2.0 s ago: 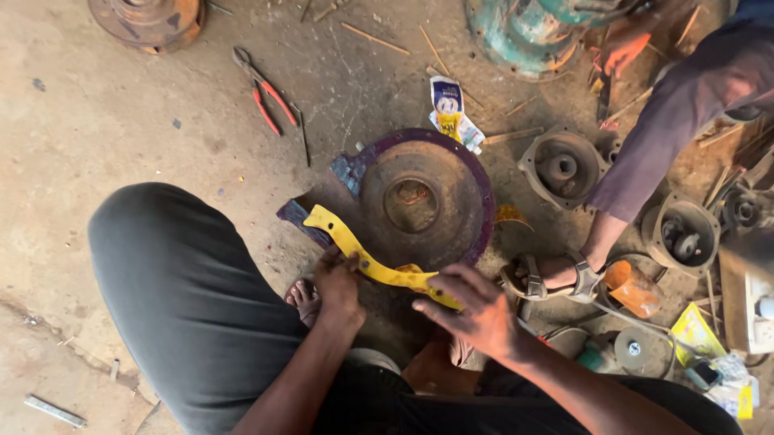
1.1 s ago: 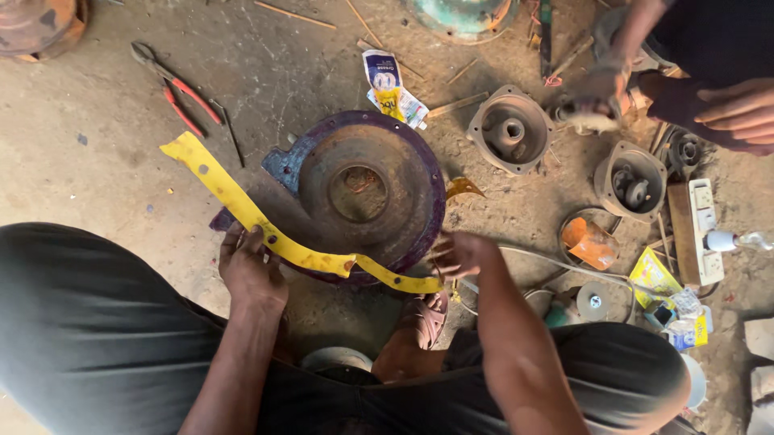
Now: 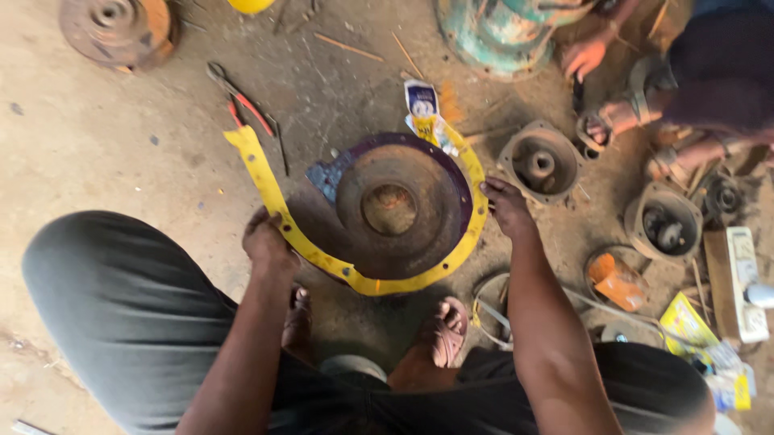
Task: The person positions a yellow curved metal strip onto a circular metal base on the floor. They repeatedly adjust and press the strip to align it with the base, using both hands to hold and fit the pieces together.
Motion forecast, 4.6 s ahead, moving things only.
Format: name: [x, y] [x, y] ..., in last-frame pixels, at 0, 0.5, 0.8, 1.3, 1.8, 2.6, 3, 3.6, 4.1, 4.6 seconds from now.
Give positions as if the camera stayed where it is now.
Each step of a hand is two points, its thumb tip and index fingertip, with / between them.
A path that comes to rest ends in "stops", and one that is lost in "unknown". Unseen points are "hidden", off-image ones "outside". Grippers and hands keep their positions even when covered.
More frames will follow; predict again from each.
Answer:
yellow curved gasket strip with holes: [399, 286] [418, 277] [429, 269] [436, 254] [442, 256] [442, 247] [434, 249] [433, 251] [439, 234] [437, 242]
left hand: [278, 212]/[269, 203] [281, 215]/[276, 207] [287, 221]/[281, 216] [301, 237]/[280, 237] [308, 250]/[288, 245] [253, 165]/[252, 155] [245, 171]/[245, 173] [250, 189]/[247, 182] [250, 181]/[248, 175] [252, 190]/[254, 183]
right hand: [479, 181]/[475, 177] [448, 152]/[445, 145] [428, 147]/[426, 140] [405, 134]/[401, 123] [404, 137]/[401, 126] [341, 282]/[350, 252] [352, 293]/[356, 276] [364, 296]/[371, 278] [377, 281]/[382, 259] [375, 296]/[377, 277]

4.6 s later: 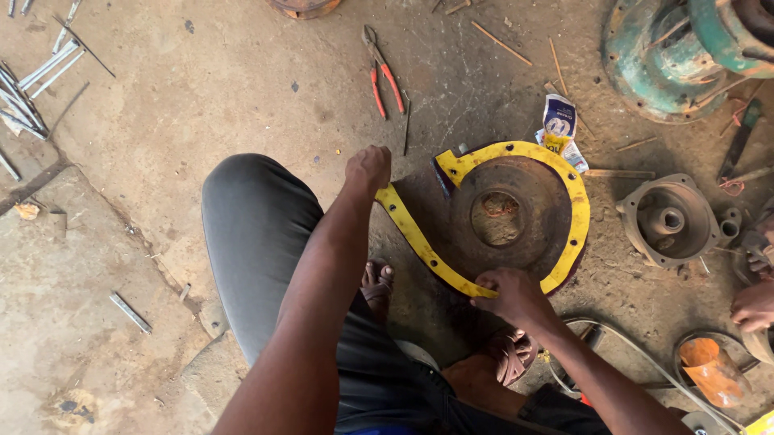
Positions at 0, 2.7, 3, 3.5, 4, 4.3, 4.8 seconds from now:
yellow curved gasket strip with holes: [559, 273] [502, 141] [525, 292] [536, 302] [535, 298] [526, 300] [540, 293]
left hand: [384, 168]/[386, 161] [396, 163]/[394, 151] [393, 167]/[386, 162] [393, 174]/[386, 169] [395, 179]/[388, 171] [388, 175]/[383, 168] [379, 196]/[380, 179]
right hand: [474, 305]/[478, 286] [476, 150]/[527, 138] [556, 239]/[593, 233] [566, 250]/[598, 243] [567, 243]/[601, 238] [513, 265]/[526, 251] [452, 295]/[459, 276]

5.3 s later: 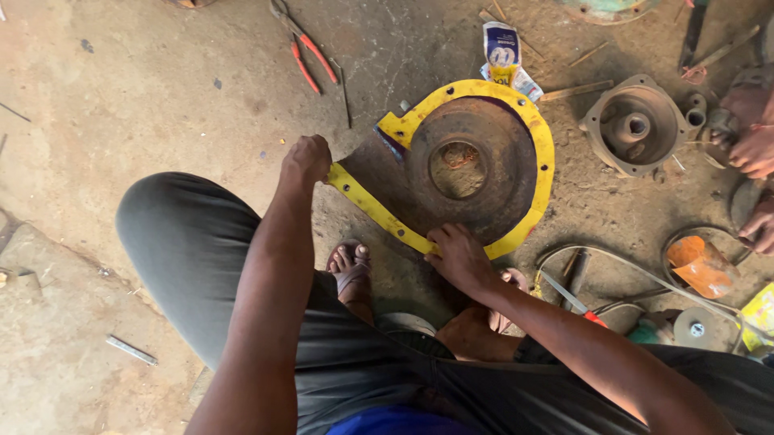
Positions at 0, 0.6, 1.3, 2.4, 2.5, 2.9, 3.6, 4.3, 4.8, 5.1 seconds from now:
yellow curved gasket strip with holes: [510, 239] [512, 234] [514, 233] [511, 238] [509, 240] [509, 239] [508, 237] [509, 241] [500, 245] [494, 249]
left hand: [329, 167]/[326, 155] [324, 148]/[321, 142] [333, 151]/[336, 149] [356, 190]/[343, 165] [357, 195]/[343, 168] [361, 195]/[345, 167] [366, 192]/[344, 174] [378, 194]/[359, 167] [455, 253]/[455, 240] [448, 256]/[453, 242]
right hand: [428, 259]/[431, 240] [341, 254]/[339, 205] [330, 257]/[339, 194] [329, 267]/[343, 201] [330, 274]/[345, 206] [343, 290]/[357, 224] [370, 288]/[385, 233] [435, 296]/[446, 239] [480, 256]/[513, 229] [479, 256]/[510, 225]

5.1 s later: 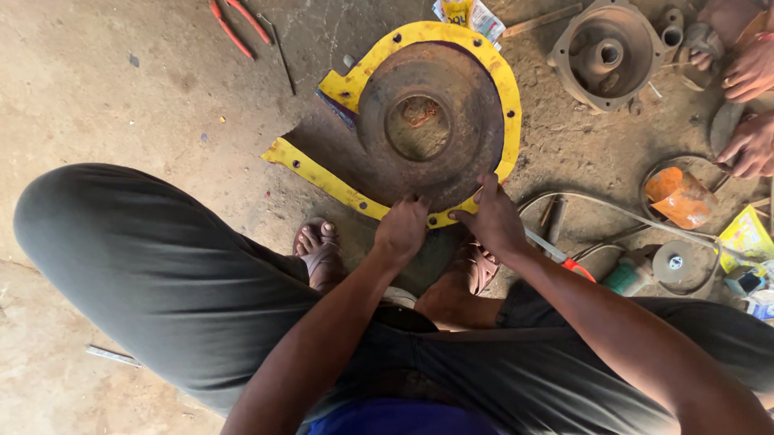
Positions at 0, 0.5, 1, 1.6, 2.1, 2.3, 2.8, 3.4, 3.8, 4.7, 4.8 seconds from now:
yellow curved gasket strip with holes: [467, 207] [465, 208] [463, 207] [478, 199] [477, 199] [478, 199] [482, 194] [485, 190] [464, 208] [482, 195] [481, 196]
left hand: [421, 220]/[424, 204] [422, 219]/[424, 202] [425, 218]/[430, 208] [429, 220]/[435, 205] [427, 211]/[430, 201] [431, 215]/[431, 203] [430, 218]/[434, 206] [435, 217]/[435, 203] [442, 219]/[436, 207] stops
right hand: [452, 216]/[481, 179] [453, 215]/[477, 180] [451, 216]/[473, 183] [452, 241]/[446, 199] [461, 252]/[439, 219] [455, 245]/[442, 217] [452, 243]/[445, 213] [463, 247]/[451, 210] [455, 251]/[474, 196] [479, 197]/[511, 142] [507, 180]/[523, 132]

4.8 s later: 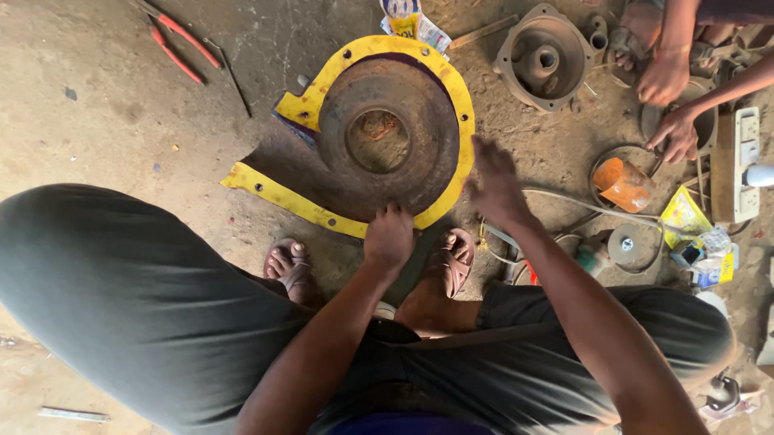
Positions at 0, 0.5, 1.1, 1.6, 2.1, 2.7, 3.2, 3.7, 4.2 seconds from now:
yellow curved gasket strip with holes: [444, 203] [451, 192] [452, 189] [450, 195] [449, 198] [448, 197] [442, 200] [443, 189] [437, 205]
left hand: [414, 232]/[403, 216] [441, 218]/[445, 203] [437, 221]/[447, 204] [436, 222]/[445, 207] [432, 215]/[431, 206] [432, 215]/[427, 203] [428, 215]/[426, 211] [450, 209]/[432, 207] [436, 237]/[425, 229]
right hand: [467, 186]/[476, 139] [465, 227]/[464, 180] [487, 221]/[449, 192] [503, 231]/[461, 213] [495, 228]/[457, 216] [488, 227]/[461, 196] [467, 205]/[470, 172] [438, 211]/[446, 205] [481, 218]/[445, 182]

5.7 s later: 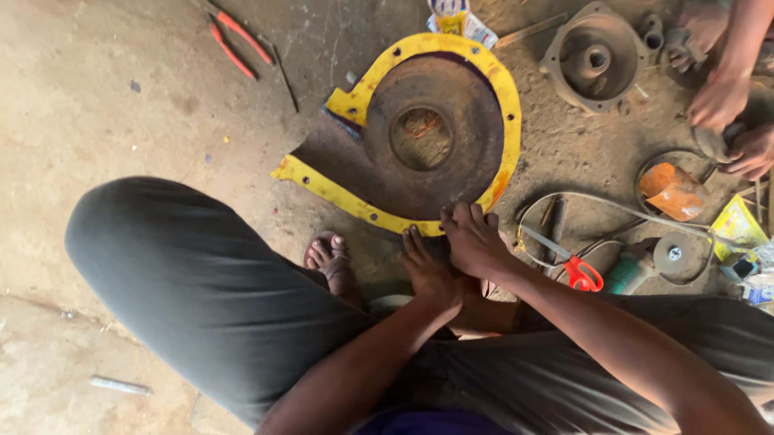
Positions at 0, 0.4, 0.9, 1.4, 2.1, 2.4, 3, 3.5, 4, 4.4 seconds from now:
yellow curved gasket strip with holes: [491, 196] [485, 201] [483, 201] [485, 198] [474, 204] [474, 202] [487, 189] stops
left hand: [455, 272]/[427, 236] [454, 267]/[431, 229] [458, 283]/[441, 253] [465, 282]/[446, 254] [396, 251]/[379, 211] [396, 255]/[386, 220] [401, 249]/[390, 220] [398, 243]/[388, 220] [381, 229]/[372, 207] [325, 174]/[329, 180]
right hand: [456, 243]/[444, 213] [417, 236]/[410, 223] [406, 231]/[398, 220] [403, 232]/[377, 210] [400, 173]/[355, 197] [401, 174]/[361, 205] [403, 217]/[365, 205] [423, 223]/[411, 215] [429, 240]/[412, 213] [398, 213]/[357, 213]

